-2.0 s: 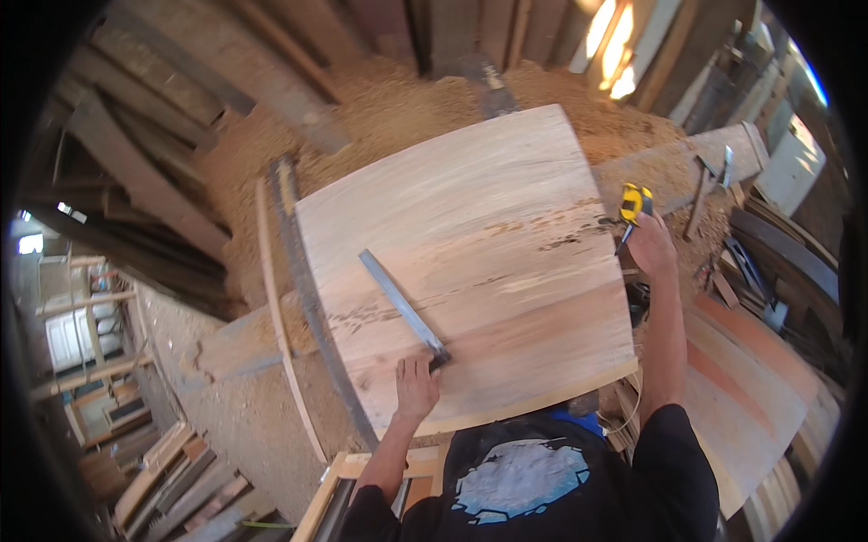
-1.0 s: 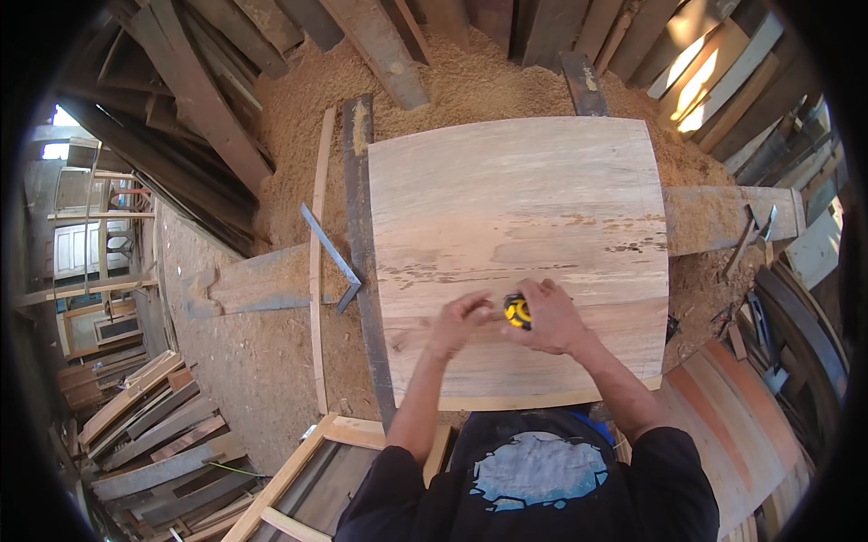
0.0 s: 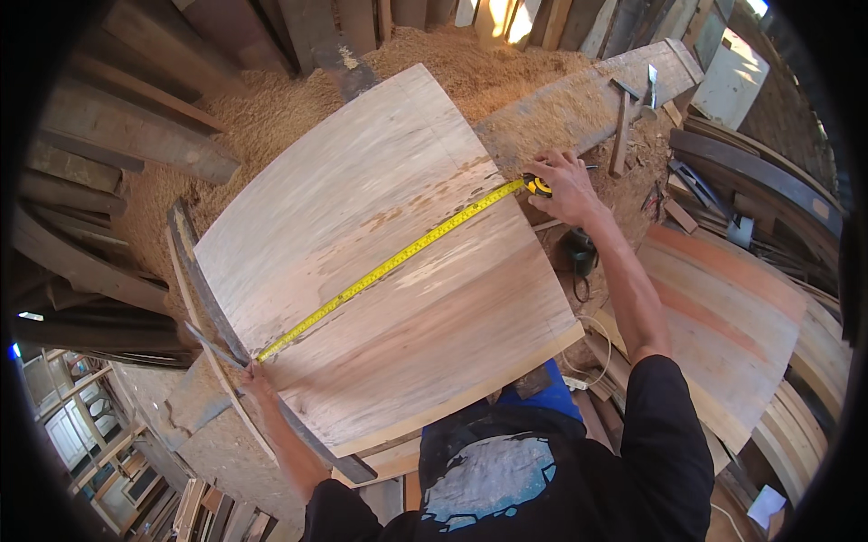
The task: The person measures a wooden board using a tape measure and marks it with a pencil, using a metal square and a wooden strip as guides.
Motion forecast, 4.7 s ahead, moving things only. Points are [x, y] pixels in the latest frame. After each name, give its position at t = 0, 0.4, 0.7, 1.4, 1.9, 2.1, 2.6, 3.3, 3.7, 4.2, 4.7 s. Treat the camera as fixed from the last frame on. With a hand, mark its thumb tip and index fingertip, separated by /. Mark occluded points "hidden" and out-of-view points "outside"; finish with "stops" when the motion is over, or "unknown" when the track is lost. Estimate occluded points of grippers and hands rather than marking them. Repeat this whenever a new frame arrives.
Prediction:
yellow tape measure: [537, 186] [526, 189] [496, 205] [439, 146] [456, 61] [453, 61] [446, 65] [446, 62] [445, 61] [452, 57] [453, 56]
black pencil: [586, 168] [577, 168] [566, 143] [538, 88] [516, 55] [514, 53] [506, 53] [505, 50] [505, 48] [513, 47] [514, 46]
left hand: [255, 360]/[255, 357] [248, 371]/[248, 368] [258, 359]/[255, 355] [331, 196]/[332, 193] [312, 144]/[310, 142] [314, 143]/[314, 138] [309, 146]/[309, 142] [324, 135]/[324, 131] stops
right hand: [538, 200]/[526, 166] [528, 200]/[514, 171] [497, 228]/[474, 206] [437, 152]/[438, 129] [451, 68]/[459, 57] [450, 67]/[457, 55] [441, 71]/[448, 58] [442, 70]/[448, 56] [441, 67]/[448, 57] [448, 65]/[457, 55] [451, 65]/[457, 54]

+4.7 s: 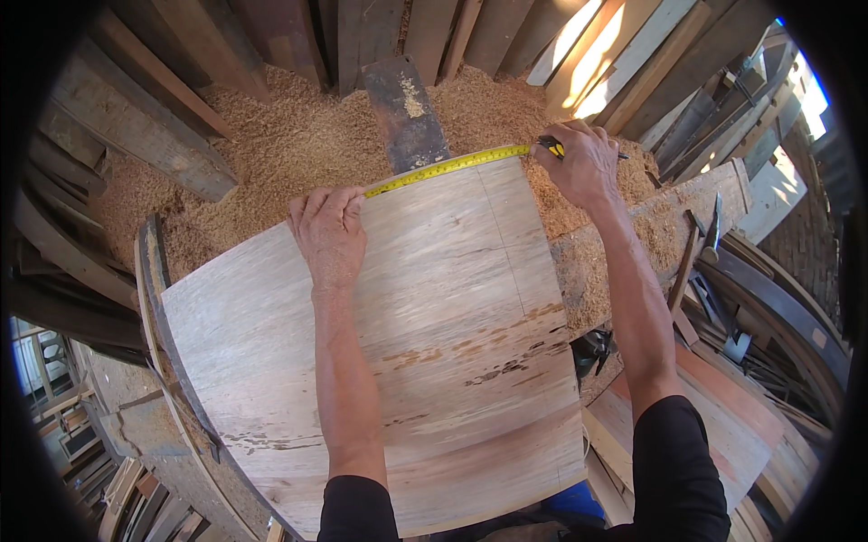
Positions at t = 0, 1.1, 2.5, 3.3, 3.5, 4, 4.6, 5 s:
yellow tape measure: [551, 146] [543, 149] [492, 158] [492, 156] [491, 157] [490, 156] [490, 156] [463, 164]
black pencil: [621, 156] [547, 130] [553, 143] [463, 203] [464, 201] [464, 199] [465, 196] [553, 180]
right hand: [539, 152]/[547, 137] [537, 154]/[542, 146] [509, 130]/[523, 115] [422, 198]/[425, 192] [424, 196]/[428, 193] [425, 195]/[429, 193] [423, 194]/[424, 191] [499, 140]/[484, 133]

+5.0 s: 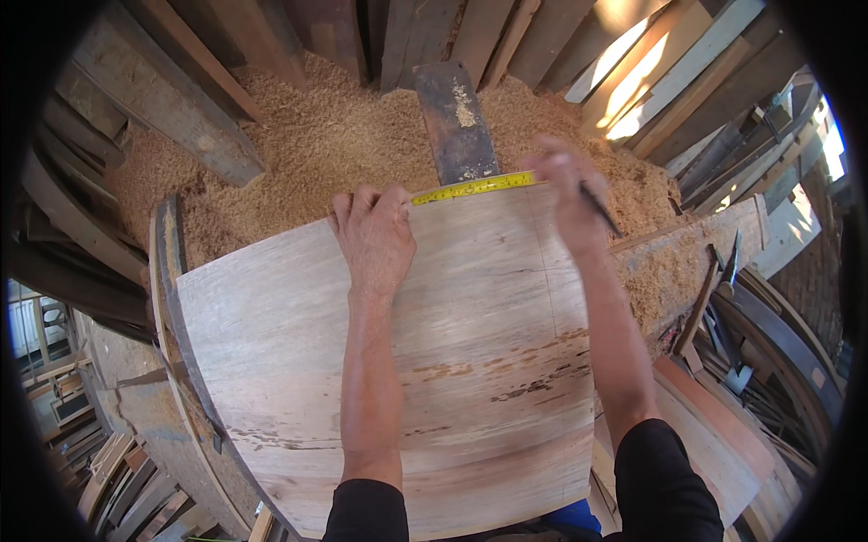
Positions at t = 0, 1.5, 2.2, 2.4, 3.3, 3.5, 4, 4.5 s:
yellow tape measure: [513, 180] [533, 179] [630, 250] [560, 365] [487, 438] [457, 480] [520, 504] [611, 470]
black pencil: [598, 207] hidden [627, 278] [566, 394] [481, 460] [473, 500] [529, 518] [614, 461]
left hand: [401, 207]/[408, 206] [401, 207]/[405, 205] [434, 276]/[432, 271] [454, 370]/[448, 368] [270, 421]/[250, 409] [398, 453]/[397, 433] [468, 511]/[460, 505] [457, 500]/[458, 499]
right hand: [551, 161]/[536, 151] [539, 215]/[545, 201] [634, 258]/[633, 240] [579, 363]/[571, 345] [484, 448]/[494, 414] [457, 494]/[455, 462] [524, 512]/[525, 499] [607, 463]/[616, 453]

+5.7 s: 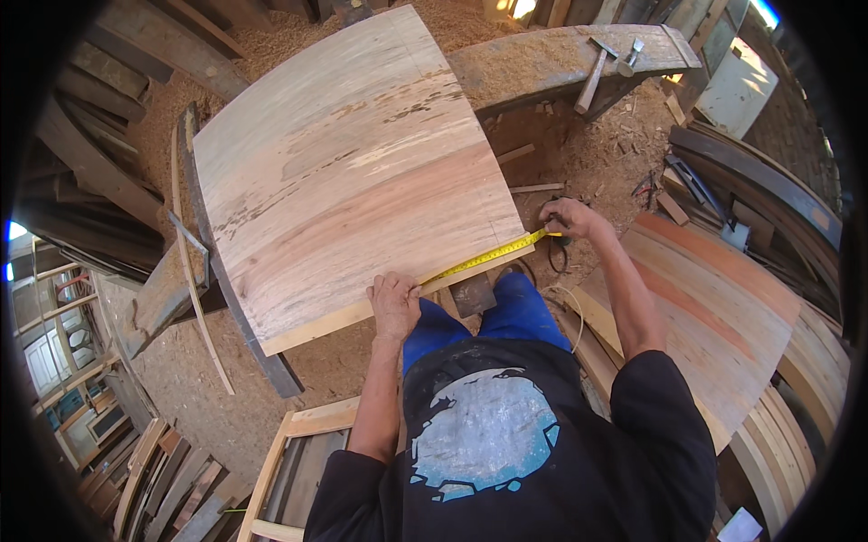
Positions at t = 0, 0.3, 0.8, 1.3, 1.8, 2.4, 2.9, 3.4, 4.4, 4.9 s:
yellow tape measure: [551, 230] [515, 246] [514, 247] [524, 239] [522, 230] [539, 221] [519, 243] [539, 223] [537, 223] [522, 244]
black pencil: [557, 221] [543, 245] [540, 252] [528, 258] [526, 260] [488, 291] [486, 290] [486, 289] [548, 234] [529, 214]
right hand: [547, 233]/[547, 224] [522, 242]/[529, 232] [522, 244]/[529, 233] [520, 246]/[528, 231] [518, 242]/[530, 227] [469, 283]/[468, 276] [466, 281]/[467, 277] [465, 281]/[467, 276] [553, 226]/[546, 203] [515, 237]/[513, 211]

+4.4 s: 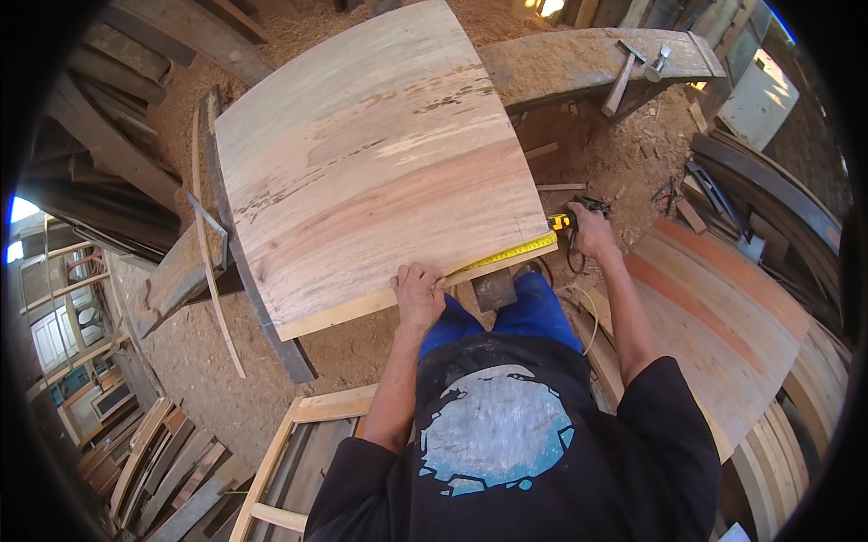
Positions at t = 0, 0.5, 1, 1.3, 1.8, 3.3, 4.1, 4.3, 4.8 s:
yellow tape measure: [560, 222] [544, 241] [553, 239] [577, 210] [438, 162] [389, 168] [389, 168] [389, 168] [389, 153]
metal try square: [208, 217] [208, 217] [208, 217] [208, 217] [208, 217] [386, 185] [509, 196] [496, 190] [488, 178]
black pencil: [571, 233] [552, 213] [546, 224] [580, 240] [383, 204] [454, 241] [545, 261] [536, 253] [532, 235]
left hand: [439, 282]/[440, 278] [438, 284]/[439, 280] [420, 270]/[418, 269] [347, 225]/[332, 221] [297, 236]/[291, 235] [415, 272]/[421, 243] [341, 198]/[316, 173] [339, 195]/[314, 171] [385, 173]/[370, 132]
right hand: [576, 225]/[570, 203] [538, 235]/[537, 209] [555, 245]/[551, 234] [579, 216]/[572, 204] [385, 181]/[373, 165] [435, 250]/[436, 250] [536, 263]/[533, 260] [527, 256]/[523, 263] [518, 240]/[518, 251]

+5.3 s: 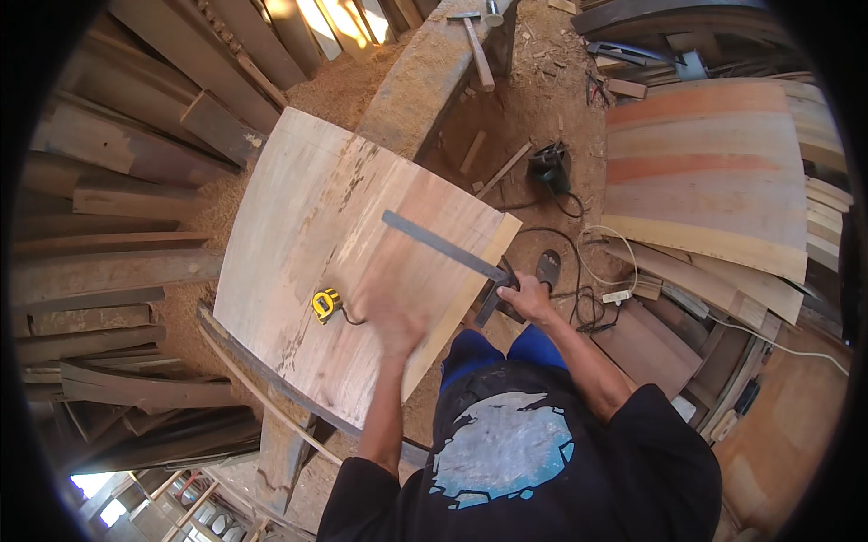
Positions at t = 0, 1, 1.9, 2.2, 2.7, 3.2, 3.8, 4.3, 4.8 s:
metal try square: [449, 249] [426, 265] [428, 262] [426, 262] [426, 262] [428, 262] [344, 227] [300, 203] [295, 183]
black pencil: [510, 272] [494, 300] [506, 287] [514, 294] [502, 294] [510, 271] [460, 191] [349, 188] [306, 187]
left hand: [420, 307]/[385, 280] [472, 326]/[468, 289] [475, 325]/[472, 286] [475, 327]/[471, 287] [474, 327]/[470, 287] [470, 326]/[468, 290] [287, 252]/[283, 246] [255, 199]/[248, 184] [277, 189]/[274, 173]
right hand: [500, 292]/[509, 288] [477, 309]/[475, 303] [497, 295]/[499, 293] [503, 294]/[500, 287] [493, 295]/[490, 287] [511, 278]/[512, 280] [462, 200]/[468, 199] [358, 193]/[359, 185] [314, 193]/[310, 179]

